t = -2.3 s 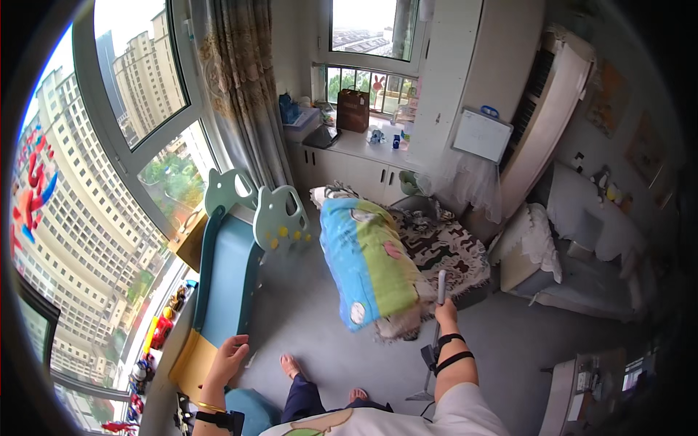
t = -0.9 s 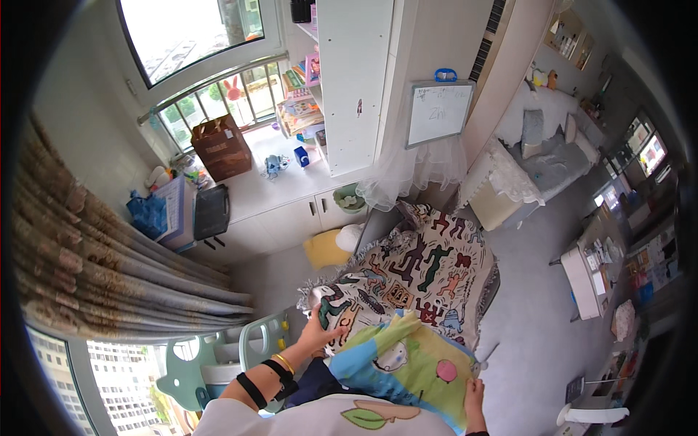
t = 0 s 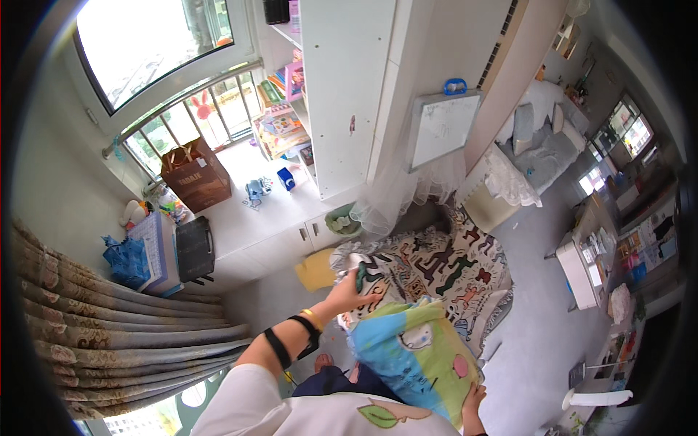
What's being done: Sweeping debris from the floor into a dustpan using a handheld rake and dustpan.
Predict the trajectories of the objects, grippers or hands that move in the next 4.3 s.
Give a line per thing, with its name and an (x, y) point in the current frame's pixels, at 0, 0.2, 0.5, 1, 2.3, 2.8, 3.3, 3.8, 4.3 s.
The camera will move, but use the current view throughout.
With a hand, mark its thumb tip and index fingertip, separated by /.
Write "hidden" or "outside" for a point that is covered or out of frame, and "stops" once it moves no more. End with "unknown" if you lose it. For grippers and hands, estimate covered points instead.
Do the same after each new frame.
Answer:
white-framed casement window: (158, 46) (158, 46) (158, 46) (158, 46) outside outside outside outside (147, 10)
lounge chair draped with patterned blankets: (425, 305) (430, 289) (436, 279) (412, 256) (439, 231) stops
left hand: (379, 299)/(356, 270) (396, 282)/(373, 255) (395, 266)/(366, 235) (317, 229)/(331, 209) outside outside outside outside unknown
right hand: (472, 384)/(476, 387) (483, 368)/(486, 372) (473, 365)/(481, 361) (381, 275)/(396, 249) (313, 28)/outside (317, 28)/outside (323, 35)/outside (315, 29)/outside (314, 27)/(340, 0)

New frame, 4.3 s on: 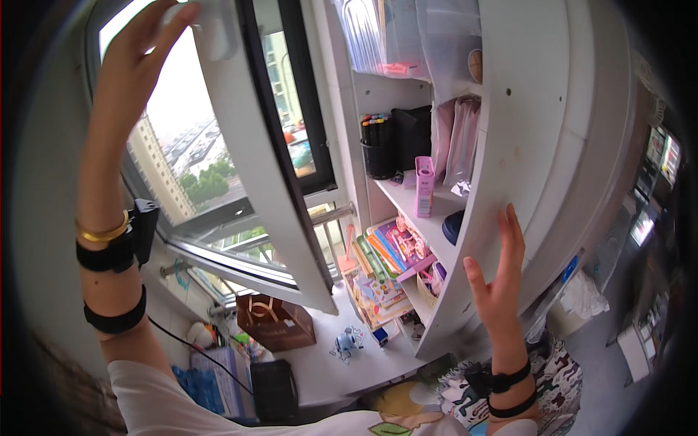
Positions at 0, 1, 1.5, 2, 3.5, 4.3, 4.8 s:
white-framed casement window: (196, 153) hidden hidden (324, 414) stops
right hand: (475, 258)/(507, 216) (416, 380)/(413, 359) (488, 394)/(494, 375) (527, 427)/(537, 411) unknown

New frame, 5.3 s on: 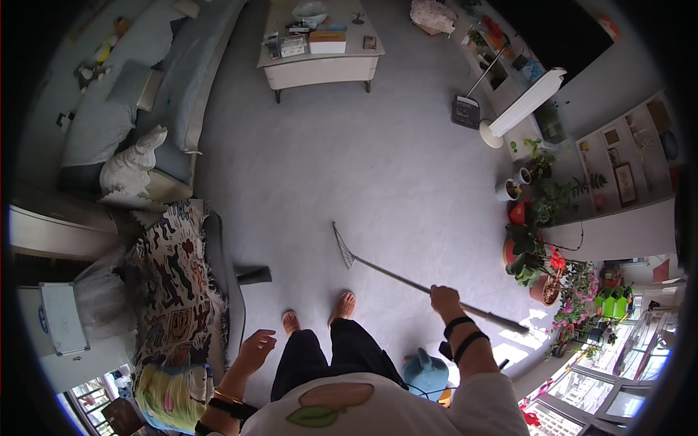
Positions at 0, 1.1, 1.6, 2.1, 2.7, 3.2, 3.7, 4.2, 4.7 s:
long-handled gray rake broom: (412, 284) (257, 168) (282, 164) (315, 154) (351, 174) (334, 208) (435, 181) (377, 259) (426, 216)
left hand: (273, 341)/(273, 333) (222, 252)/(198, 240) (232, 258)/(206, 251) (241, 243)/(221, 237) (243, 249)/(236, 245) (261, 237)/(256, 235) (314, 253)/(305, 253) (394, 247)/(395, 255) (462, 208)/(437, 216)
right hand: (436, 295)/(439, 293) (270, 168)/(265, 165) (330, 169)/(322, 161) (371, 169)/(362, 159) (389, 204)/(388, 195) (361, 215)/(351, 207) (467, 194)/(459, 185) (416, 247)/(400, 244) (479, 212)/(464, 208)

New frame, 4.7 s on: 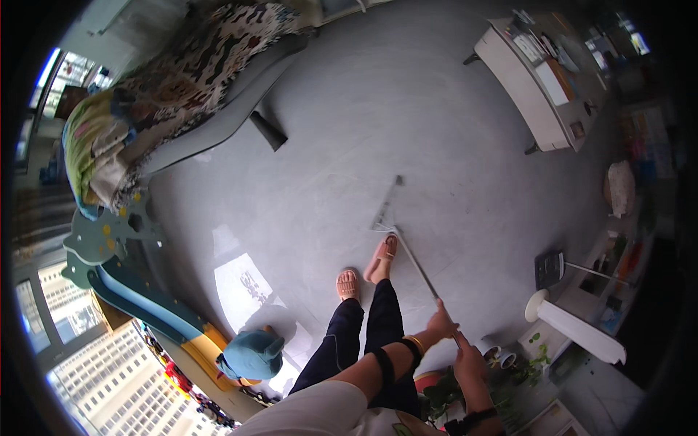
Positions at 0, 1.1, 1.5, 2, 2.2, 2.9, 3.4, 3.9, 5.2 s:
long-handled gray rake broom: (431, 289) (405, 295) (485, 287) (419, 365) (423, 351) (433, 357) (481, 289) (534, 247) (503, 302)
left hand: (457, 325)/(435, 300) (414, 285)/(409, 285) (515, 301)/(488, 291) (412, 360)/(400, 359) (439, 338)/(420, 338) (431, 352)/(411, 354) (486, 279)/(469, 280) (546, 254)/(523, 247) (486, 316)/(485, 307)
right hand: (460, 353)/(459, 333) (471, 313)/(463, 303) (546, 331)/(543, 319) (449, 365)/(438, 362) (476, 355)/(466, 349) (471, 358)/(459, 354) (533, 285)/(524, 279) (584, 272)/(581, 260) (537, 293)/(530, 291)

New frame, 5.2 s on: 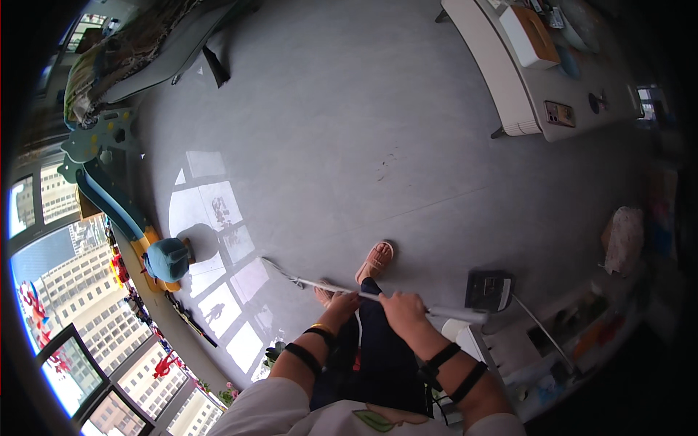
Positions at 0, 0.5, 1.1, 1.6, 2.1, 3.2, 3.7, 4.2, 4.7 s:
long-handled gray rake broom: (360, 294) (461, 251) (424, 254) (447, 174) (479, 128) (450, 256) (443, 221) (449, 260) (504, 303)
left hand: (351, 304)/(354, 293) (491, 269)/(466, 254) (433, 293)/(420, 262) (411, 235)/(397, 201) (307, 230)/(299, 215) (316, 218)/(313, 202) (305, 213)/(301, 197) (290, 223)/(285, 205) (314, 243)/(311, 222)
right hand: (389, 303)/(385, 297) (540, 314)/(536, 294) (447, 343)/(453, 329) (449, 283)/(457, 271) (466, 180)/(477, 169) (414, 347)/(428, 334) (429, 315)/(443, 297) (457, 323)/(463, 301) (469, 355)/(481, 345)

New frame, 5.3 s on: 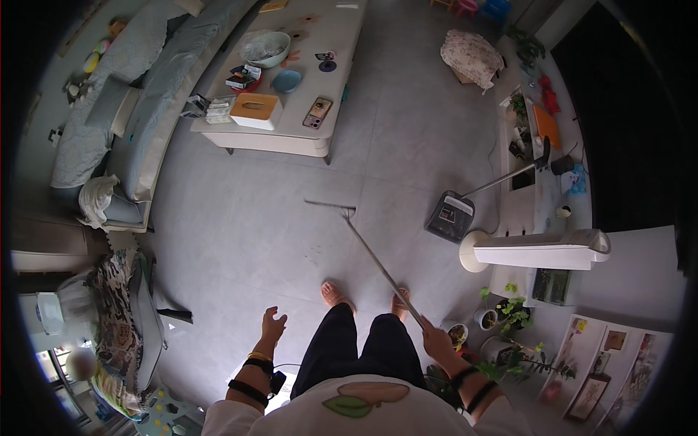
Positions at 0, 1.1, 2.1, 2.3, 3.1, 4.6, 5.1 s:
long-handled gray rake broom: (389, 280) (441, 326) (492, 266) (494, 269) (506, 257) (417, 260) (357, 205)
long-handled gray dustpan: (450, 216) (450, 216) (450, 216) (450, 216) (443, 216) (341, 308) (335, 311)
left hand: (286, 317)/(276, 308) (314, 278)/(308, 265) (556, 184)/(569, 170) (542, 178)/(545, 175) (491, 170)/(489, 168) (362, 413)/(353, 409) (347, 414)/(338, 410)
right hand: (424, 332)/(424, 315) (440, 380)/(445, 370) (510, 329)/(509, 318) (510, 328)/(510, 317) (504, 318)/(505, 307) (460, 283)/(455, 272) (388, 224)/(385, 214)

